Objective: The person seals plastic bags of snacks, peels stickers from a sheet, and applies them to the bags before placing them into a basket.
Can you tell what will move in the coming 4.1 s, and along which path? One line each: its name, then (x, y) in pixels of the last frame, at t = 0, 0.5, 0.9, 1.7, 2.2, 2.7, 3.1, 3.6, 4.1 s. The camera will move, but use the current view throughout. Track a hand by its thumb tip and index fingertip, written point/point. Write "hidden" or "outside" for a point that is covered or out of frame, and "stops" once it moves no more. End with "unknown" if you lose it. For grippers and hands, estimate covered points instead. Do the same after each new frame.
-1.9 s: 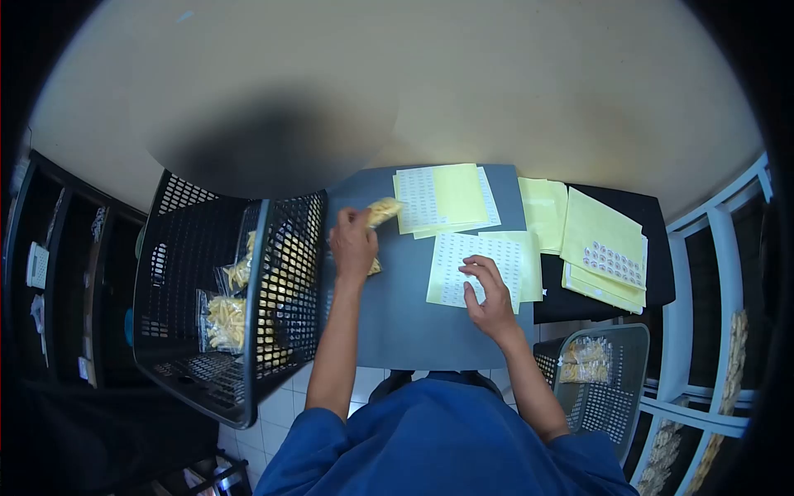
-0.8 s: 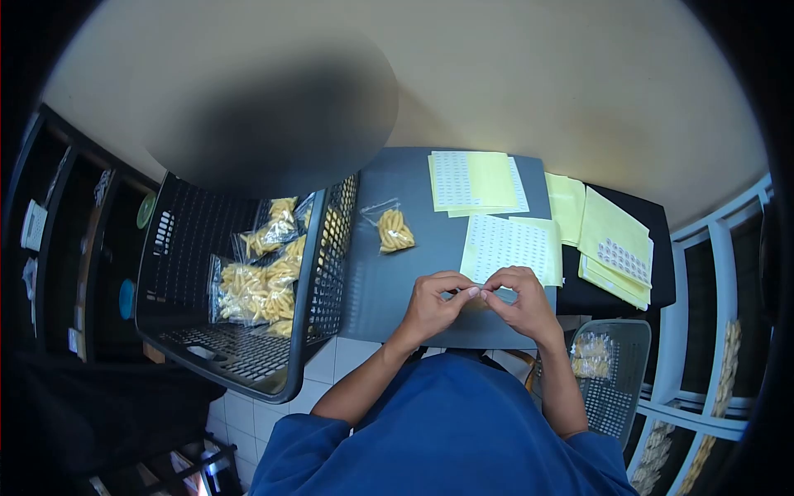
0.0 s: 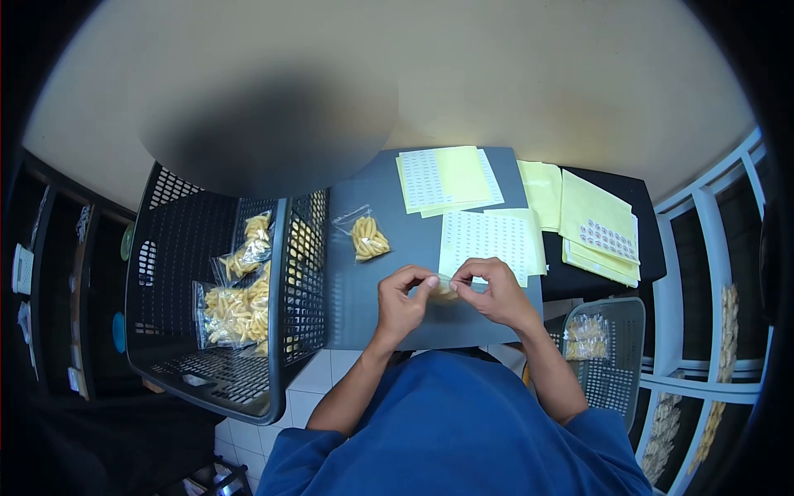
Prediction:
clear bag of yellow snack sticks: (443, 293) (446, 296) (450, 278) (437, 274) stops
sheet of small white labels: (483, 247) (483, 247) (483, 247) (482, 246) (480, 244) (484, 227) (477, 227) (479, 225) (483, 231)
small white label: hidden hidden hidden hidden hidden hidden hidden (454, 226) (493, 235)
left hand: (432, 278)/(434, 278) (418, 279)/(421, 282) (408, 268)/(408, 257) (453, 290)/(459, 271) (453, 285)/(455, 259) (444, 227)/(444, 222) (442, 229)/(445, 227) (448, 228)/(451, 226) (440, 234)/(437, 224)
right hand: (455, 286)/(457, 284) (466, 285)/(465, 288) (521, 254)/(524, 258) (504, 241)/(522, 221) (502, 243)/(515, 220) (512, 226)/(540, 196) (460, 233)/(461, 227) (460, 230)/(462, 226) (477, 224)/(478, 225)

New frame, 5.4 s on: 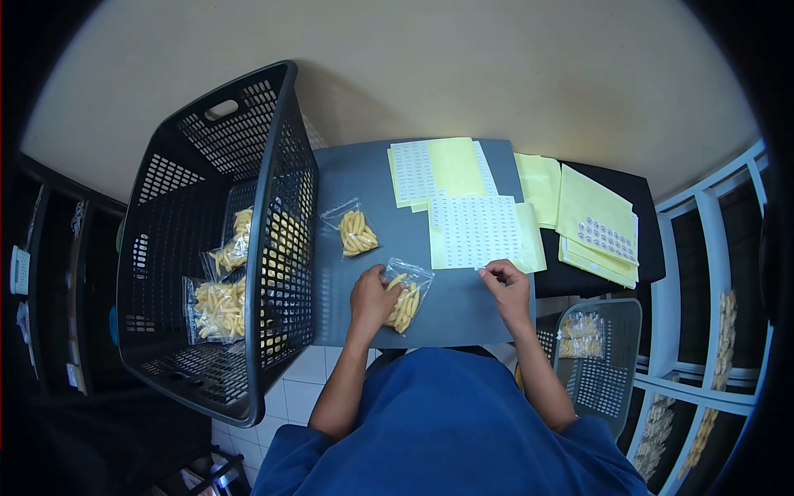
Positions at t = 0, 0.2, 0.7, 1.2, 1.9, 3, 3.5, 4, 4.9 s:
clear bag of yellow snack sticks: (404, 300) (411, 296) (446, 285) (445, 284) (446, 284) (469, 294) stops
small white label: (481, 272) (468, 279) (436, 254) (435, 252) (434, 258) hidden hidden hidden hidden
left hand: (399, 282)/(383, 270) (401, 273)/(403, 269) (430, 263)/(434, 253) (432, 261)/(434, 249) (429, 262)/(434, 256) (478, 267)/(475, 249) (577, 240)/(579, 231) (569, 238)/(573, 227) (569, 241)/(574, 229)
right hand: (481, 273)/(482, 272) (465, 280)/(468, 275) (438, 260)/(442, 254) (438, 255)/(444, 250) (440, 258)/(449, 253) (581, 251)/(583, 246) (591, 233)/(591, 228) (583, 237)/(582, 232) (584, 235)/(584, 234)

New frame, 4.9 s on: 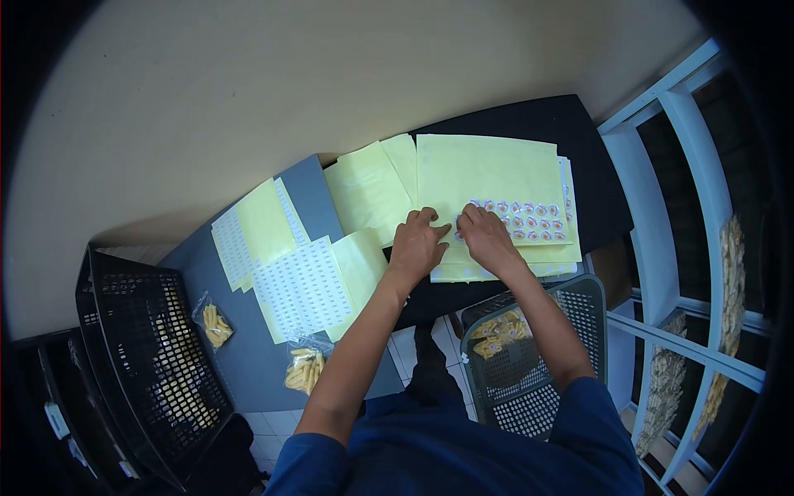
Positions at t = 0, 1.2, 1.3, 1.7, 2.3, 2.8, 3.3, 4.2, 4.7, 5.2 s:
clear bag of yellow snack sticks: (305, 366) (305, 366) (305, 366) (305, 366) (307, 376) (277, 378) (269, 372) (260, 370) (257, 371) (246, 367)
round red and white sticker: (460, 233) (475, 255) (457, 274) (383, 324) (324, 368) (283, 377) (273, 372) (264, 376) (265, 370) (326, 381)
left hand: (442, 248)/(448, 227) (450, 251)/(446, 242) (451, 274)/(442, 268) (376, 324)/(382, 322) (307, 376)/(288, 356) (268, 365)/(277, 352) (260, 362)/(270, 348) (260, 366)/(259, 347) (253, 362)/(257, 345) (243, 361)/(251, 348)
right hand: (465, 231)/(466, 229) (483, 256)/(483, 250) (467, 273)/(469, 266) (394, 324)/(394, 309) (326, 372)/(332, 368) (282, 382)/(290, 375) (271, 377)/(280, 369) (270, 385)/(265, 372) (266, 385)/(259, 373) (260, 392)/(247, 377)

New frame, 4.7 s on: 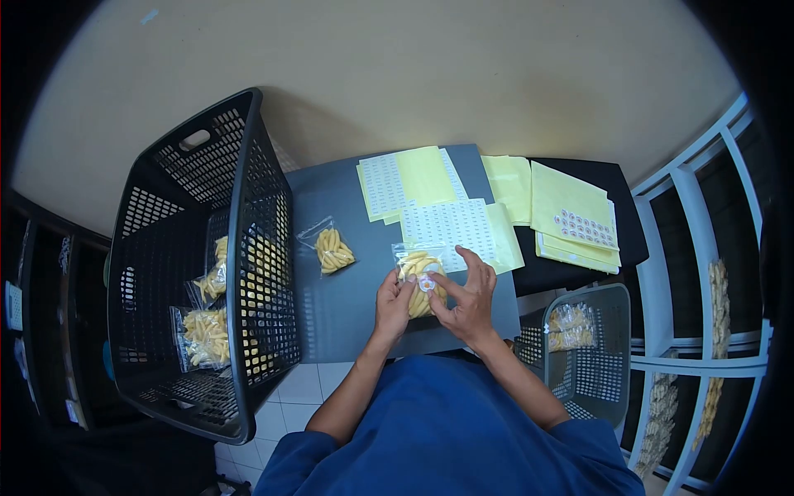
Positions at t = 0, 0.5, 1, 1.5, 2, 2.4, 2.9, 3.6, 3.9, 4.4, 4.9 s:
clear bag of yellow snack sticks: (421, 280) (408, 275) (449, 287) (570, 316) (543, 352) (530, 348) (554, 339) hidden hidden hidden hidden
clear bag of yellow snack sticks: (331, 248) (331, 248) (331, 248) (331, 248) (331, 248) (331, 248) (331, 248) (386, 292) (387, 315) (399, 321) (405, 322)
round red and white sticker: (427, 283) (485, 300) (532, 314) (569, 325) hidden hidden hidden hidden hidden hidden hidden
left hand: (413, 274)/(413, 263) (400, 272)/(408, 263) (442, 285)/(450, 280) (568, 310)/(568, 307) (568, 316)/(571, 307) (564, 335)/(568, 323) (495, 261)/(495, 254) (396, 318)/(371, 290) (362, 303)/(356, 288) (384, 301)/(386, 300) (384, 302)/(386, 301)
right hand: (433, 293)/(435, 276) (417, 304)/(412, 282) (447, 319)/(452, 294) (571, 327)/(577, 315) (544, 357)/(549, 359) (525, 351)/(534, 357) (591, 317)/(585, 327) (394, 284)/(393, 274) (373, 306)/(377, 293) (398, 302)/(400, 301) (409, 307)/(411, 306)

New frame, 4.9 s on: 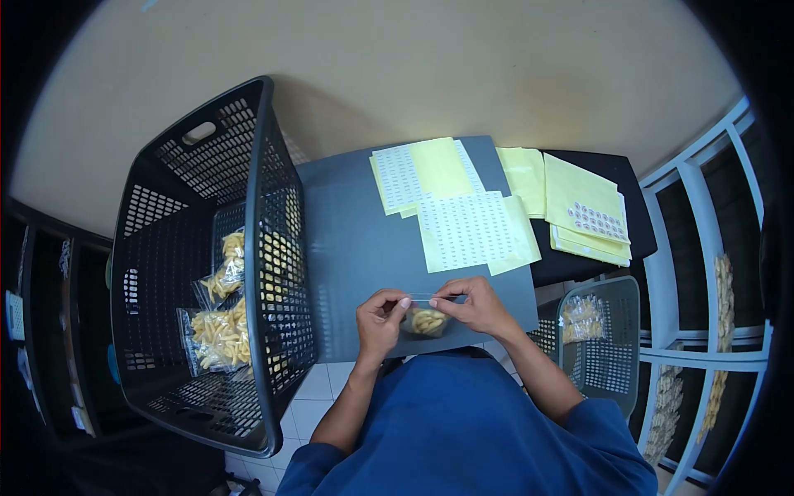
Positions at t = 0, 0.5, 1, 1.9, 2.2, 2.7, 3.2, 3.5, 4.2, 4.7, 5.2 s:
clear bag of yellow snack sticks: (427, 319) (397, 305) (375, 302) stops
sheet of small white labels: (464, 231) (464, 231) (467, 228) (468, 228) (472, 231) (462, 239) (460, 246) (458, 246) (458, 245) (465, 258) (465, 258)
small white label: hidden hidden hidden hidden hidden hidden hidden (434, 234) (439, 232) (453, 232) (446, 248)
left hand: (407, 298)/(409, 297) (382, 277)/(377, 277) (453, 289)/(450, 265) (446, 280)/(443, 256) (423, 238)/(420, 232) (423, 242)/(425, 236) (433, 242)/(434, 234) (434, 241)/(431, 231) (435, 238)/(427, 230) (444, 251)/(447, 234) (437, 263)/(442, 249)
right hand: (434, 303)/(435, 302) (480, 260)/(479, 253) (488, 219)/(488, 191) (486, 215)/(484, 197) (496, 218)/(494, 198) (443, 243)/(443, 237) (443, 236)/(445, 237) (444, 238)/(444, 233) (446, 229)/(448, 227) (460, 235)/(461, 231) (454, 249)/(454, 246)

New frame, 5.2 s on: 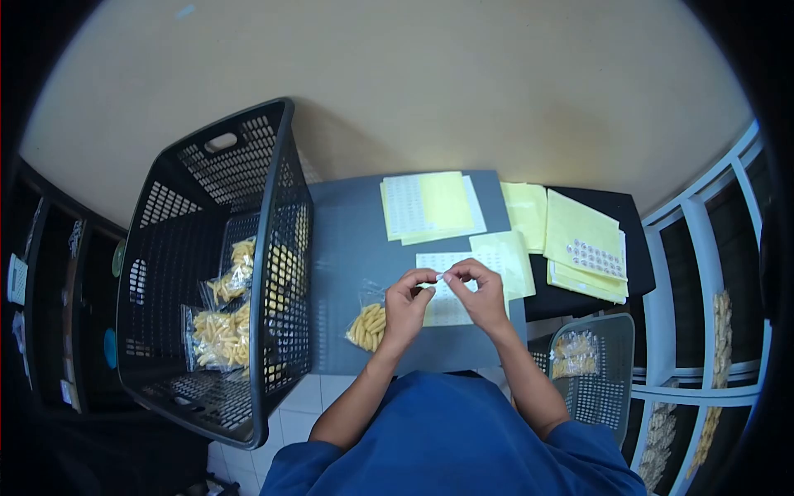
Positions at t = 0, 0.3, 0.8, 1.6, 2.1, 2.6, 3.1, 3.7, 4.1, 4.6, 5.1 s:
clear bag of yellow snack sticks: (368, 322) (368, 322) (413, 304) (429, 291) (434, 296) (433, 292) (428, 297) (440, 314) (452, 311) stops
small white label: (440, 277) (460, 291) (411, 325) (439, 304) (425, 274) (423, 272) (419, 277) hidden hidden hidden hidden
left hand: (431, 290)/(437, 277) (369, 295)/(352, 280) (399, 295)/(396, 290) (401, 279)/(407, 277) (412, 275)/(420, 272) (414, 272)/(422, 269) (414, 277)/(419, 275) (428, 287)/(430, 287) (458, 275)/(454, 262) (566, 252)/(566, 239) (564, 266)/(562, 246)
right hand: (448, 278)/(448, 275) (459, 292)/(461, 294) (416, 324)/(416, 319) (441, 305)/(444, 299) (429, 277)/(432, 272) (428, 273)/(433, 268) (425, 281)/(434, 272) (450, 289)/(462, 281) (572, 287)/(575, 284) (612, 263)/(613, 262) (620, 268)/(624, 272)

